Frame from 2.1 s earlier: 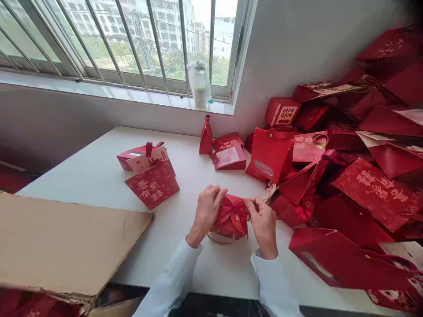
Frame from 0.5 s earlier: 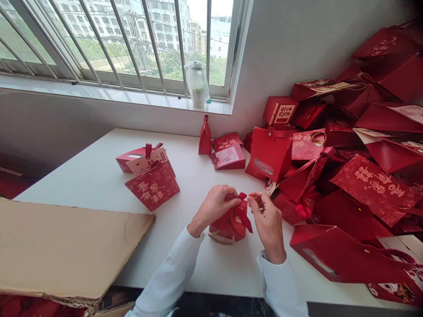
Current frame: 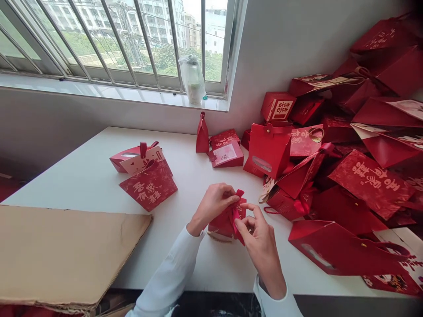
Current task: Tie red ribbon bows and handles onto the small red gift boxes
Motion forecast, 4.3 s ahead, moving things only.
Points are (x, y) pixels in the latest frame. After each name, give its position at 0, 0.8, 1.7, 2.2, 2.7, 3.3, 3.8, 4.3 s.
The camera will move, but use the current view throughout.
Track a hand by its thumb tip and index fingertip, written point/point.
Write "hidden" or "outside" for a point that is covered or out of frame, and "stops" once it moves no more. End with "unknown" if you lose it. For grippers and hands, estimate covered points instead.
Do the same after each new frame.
left hand: (238, 196)/(235, 205) (217, 185)/(217, 185) (218, 225)/(209, 234) (217, 216)/(212, 205) (221, 198)/(226, 197) (222, 200)/(229, 197) (218, 195)/(227, 189) (214, 199)/(224, 193)
right hand: (237, 218)/(239, 210) (249, 225)/(248, 234) (222, 193)/(225, 199) (249, 195)/(247, 196) (242, 205)/(240, 198) (243, 201)/(240, 201) (248, 202)/(243, 203) (251, 207)/(248, 208)

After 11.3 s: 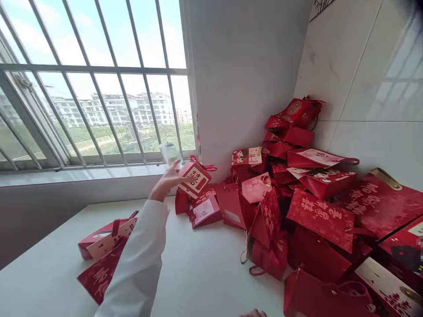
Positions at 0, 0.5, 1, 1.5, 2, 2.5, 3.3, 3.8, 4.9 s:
red gift box with gold characters and ribbon: (194, 178) (221, 294) (226, 295) (223, 283) (226, 284) (222, 285) (221, 293) (222, 289) (223, 294)
left hand: (197, 180)/(185, 162) outside/(195, 258) (212, 275)/(212, 253) (230, 300)/(229, 275) (229, 284)/(232, 283) (223, 288)/(229, 281) (210, 272)/(207, 279) (210, 261)/(210, 258) (214, 271)/(213, 265)

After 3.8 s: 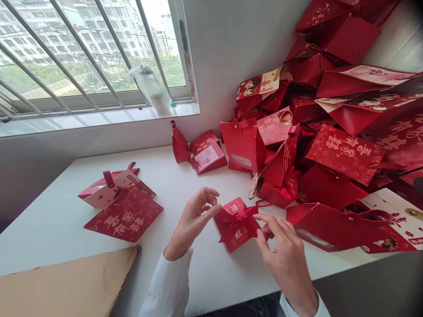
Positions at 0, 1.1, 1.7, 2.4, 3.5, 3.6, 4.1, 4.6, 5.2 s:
left hand: (220, 202)/(219, 199) (224, 210)/(222, 204) (241, 223)/(243, 223) (227, 220)/(233, 216) (218, 213)/(231, 209) stops
right hand: (263, 230)/(254, 219) (265, 232)/(261, 220) (255, 227)/(258, 235) (263, 237)/(268, 245) (263, 240)/(257, 233) (264, 241)/(257, 235) (253, 240)/(251, 227) (228, 251)/(224, 255) (246, 213)/(248, 213)

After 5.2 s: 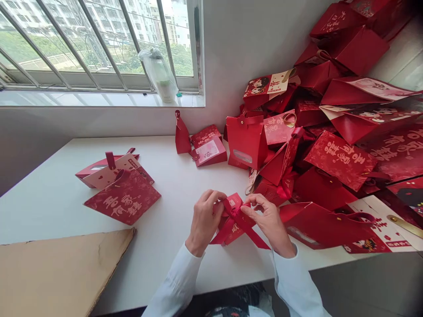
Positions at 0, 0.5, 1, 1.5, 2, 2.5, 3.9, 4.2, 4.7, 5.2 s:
left hand: (218, 202)/(227, 202) (218, 203)/(226, 201) (217, 205)/(226, 202) (218, 205)/(225, 204) (219, 221)/(214, 233) (224, 233)/(215, 254) (239, 224)/(243, 224) (237, 224)/(243, 223) (220, 208)/(217, 205) (226, 199)/(222, 211)
right hand: (243, 205)/(244, 206) (249, 209)/(250, 219) (246, 209)/(248, 207) (239, 214)/(236, 218) (249, 210)/(250, 202) (248, 209)/(248, 210) (248, 205)/(254, 213) (248, 202)/(255, 212) (246, 206)/(253, 211) (245, 209)/(255, 217)

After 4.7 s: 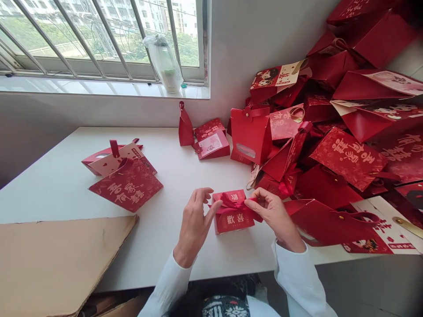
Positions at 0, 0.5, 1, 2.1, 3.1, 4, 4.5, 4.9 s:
red gift box with gold characters and ribbon: (233, 212) (234, 212) (233, 211) (232, 215) (237, 215) (230, 218) (232, 222) (230, 224)
left hand: (220, 201)/(217, 197) (226, 192)/(222, 204) (222, 191)/(223, 199) (219, 211)/(214, 220) (242, 205)/(236, 211) (218, 202)/(217, 208) (232, 213)/(232, 215) (218, 210)/(217, 218)
right hand: (246, 200)/(253, 205) (245, 202)/(255, 211) (249, 214)/(255, 225) (249, 210)/(261, 222) (246, 218)/(251, 220) (254, 198)/(255, 206) (315, 204)/(309, 208) unknown

